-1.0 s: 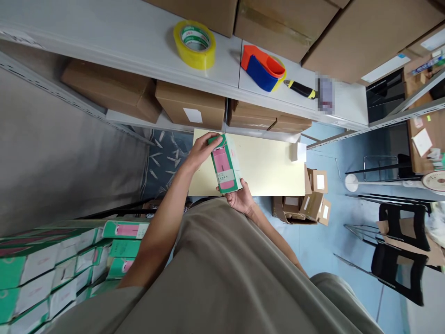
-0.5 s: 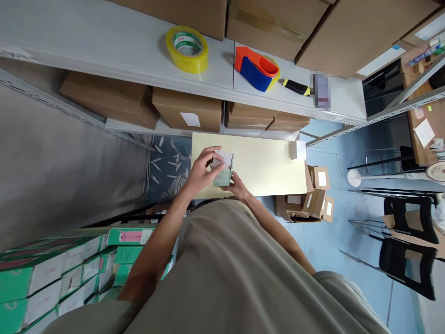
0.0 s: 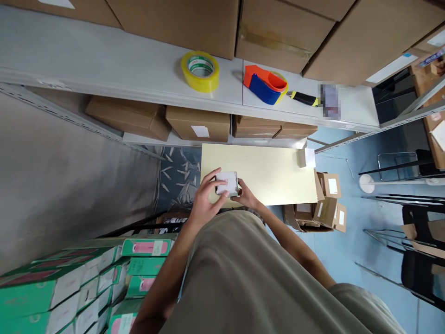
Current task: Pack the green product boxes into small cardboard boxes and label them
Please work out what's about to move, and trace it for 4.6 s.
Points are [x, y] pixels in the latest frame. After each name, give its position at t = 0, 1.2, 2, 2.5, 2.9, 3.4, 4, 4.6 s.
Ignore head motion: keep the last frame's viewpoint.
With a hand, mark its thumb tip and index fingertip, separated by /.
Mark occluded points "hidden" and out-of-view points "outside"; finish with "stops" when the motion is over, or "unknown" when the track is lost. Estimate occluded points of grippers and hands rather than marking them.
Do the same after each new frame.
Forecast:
green product box with pink picture: [227, 183] [214, 160] stops
small brown cardboard box: hidden hidden hidden outside outside outside outside [230, 239]
right hand: [230, 199]/[231, 180] [212, 170]/[214, 168] [199, 255]/[198, 248] outside outside outside outside [264, 208]/[265, 188]

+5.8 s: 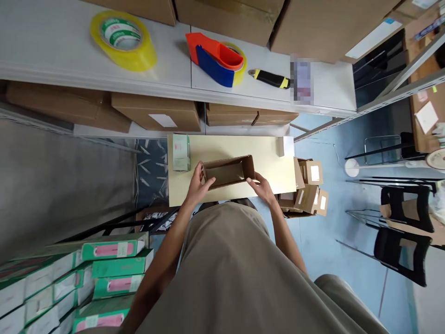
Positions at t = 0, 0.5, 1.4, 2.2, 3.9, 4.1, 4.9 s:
small brown cardboard box: [228, 172] [231, 172] [240, 167] [237, 170] hidden [235, 156] [223, 168]
left hand: [214, 178]/[203, 160] [214, 176]/[198, 165] [235, 186]/[219, 164] [230, 181]/[222, 176] unknown
right hand: [246, 178]/[246, 172] [250, 169]/[251, 168] [253, 152]/[252, 154] [255, 163]/[255, 161] unknown

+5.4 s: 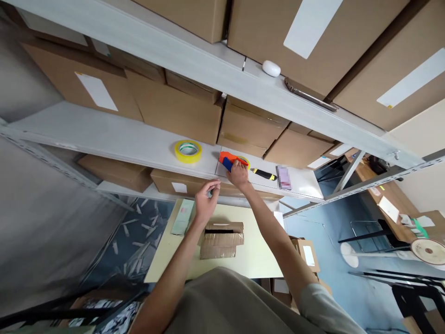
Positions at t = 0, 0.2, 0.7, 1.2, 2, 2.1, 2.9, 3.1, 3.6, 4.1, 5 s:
orange and blue tape dispenser: [233, 162] [234, 161] [235, 219] [238, 227] [239, 244] [238, 244] [239, 229] [235, 229] stops
left hand: [219, 185]/[220, 183] [219, 195]/[220, 195] [231, 235]/[227, 233] [233, 230]/[228, 226] [230, 232]/[225, 235] [228, 234]/[224, 236] [195, 231]/[192, 237] [193, 230]/[190, 236] [196, 230]/[193, 237] [196, 231]/[192, 238] [210, 223]/[206, 219]
right hand: [229, 170]/[233, 162] [231, 169]/[234, 162] [232, 230]/[231, 229] [235, 236]/[232, 234] [240, 249]/[242, 250] [239, 249]/[243, 250] [237, 233]/[249, 231] [233, 232]/[244, 232] [232, 235]/[241, 234] stops

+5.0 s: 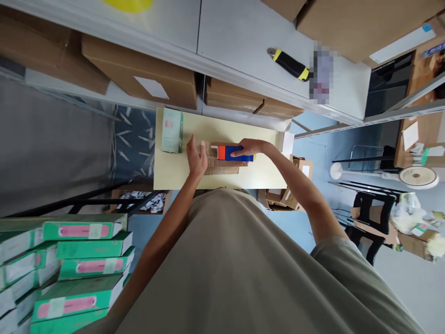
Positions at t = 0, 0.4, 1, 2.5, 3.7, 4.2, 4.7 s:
small brown cardboard box: [222, 160] [225, 159] [226, 157] [223, 156] [222, 159] [223, 159] [224, 151]
orange and blue tape dispenser: [235, 153] [237, 156] [271, 157] [264, 158] [266, 162] stops
left hand: [203, 142]/[198, 137] [207, 139]/[206, 138] [209, 139]/[206, 141] [205, 139]/[204, 143] [212, 158]/[207, 159] [201, 170]/[205, 163] [197, 142]/[199, 144]
right hand: [230, 160]/[242, 156] [230, 163]/[240, 159] [267, 162]/[273, 160] [258, 161]/[260, 160] [238, 154]/[239, 161] [233, 176]/[238, 170] unknown

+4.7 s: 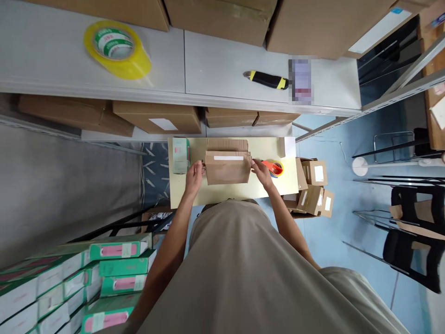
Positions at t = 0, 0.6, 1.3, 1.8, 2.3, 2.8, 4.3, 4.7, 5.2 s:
small brown cardboard box: [227, 164] [229, 168] [230, 165] [240, 169] [180, 229] outside outside outside outside
left hand: [200, 161]/[204, 162] [219, 181]/[219, 168] [216, 176]/[209, 165] [226, 180]/[220, 170] [168, 272]/[141, 274] outside outside outside outside

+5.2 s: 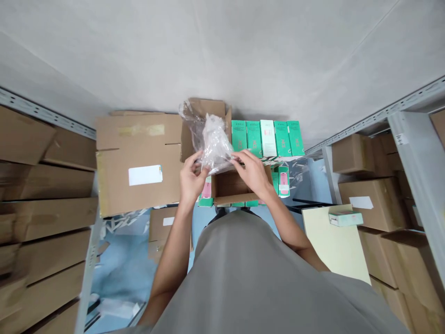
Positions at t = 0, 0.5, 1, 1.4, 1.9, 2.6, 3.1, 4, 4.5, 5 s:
clear plastic bag: [217, 153] [247, 139] [267, 176] [293, 163] [260, 182] [244, 178] [239, 179] stops
crumpled clear plastic wrap: hidden hidden [245, 177] [206, 128] [209, 137] stops
left hand: [211, 165]/[201, 153] [203, 147]/[185, 131] [241, 165]/[236, 150] [206, 143]/[191, 132] [239, 159]/[234, 163] [211, 177]/[210, 171] [222, 190]/[215, 176] [227, 181]/[234, 172] [226, 180]/[229, 183] unknown
right hand: [233, 160]/[228, 158] [271, 146]/[267, 152] [300, 162]/[293, 169] [323, 162]/[313, 170] [285, 178]/[282, 173] [280, 174]/[276, 163] [262, 188]/[261, 173] [260, 181]/[261, 184] [252, 176]/[249, 179] [253, 182]/[250, 184]

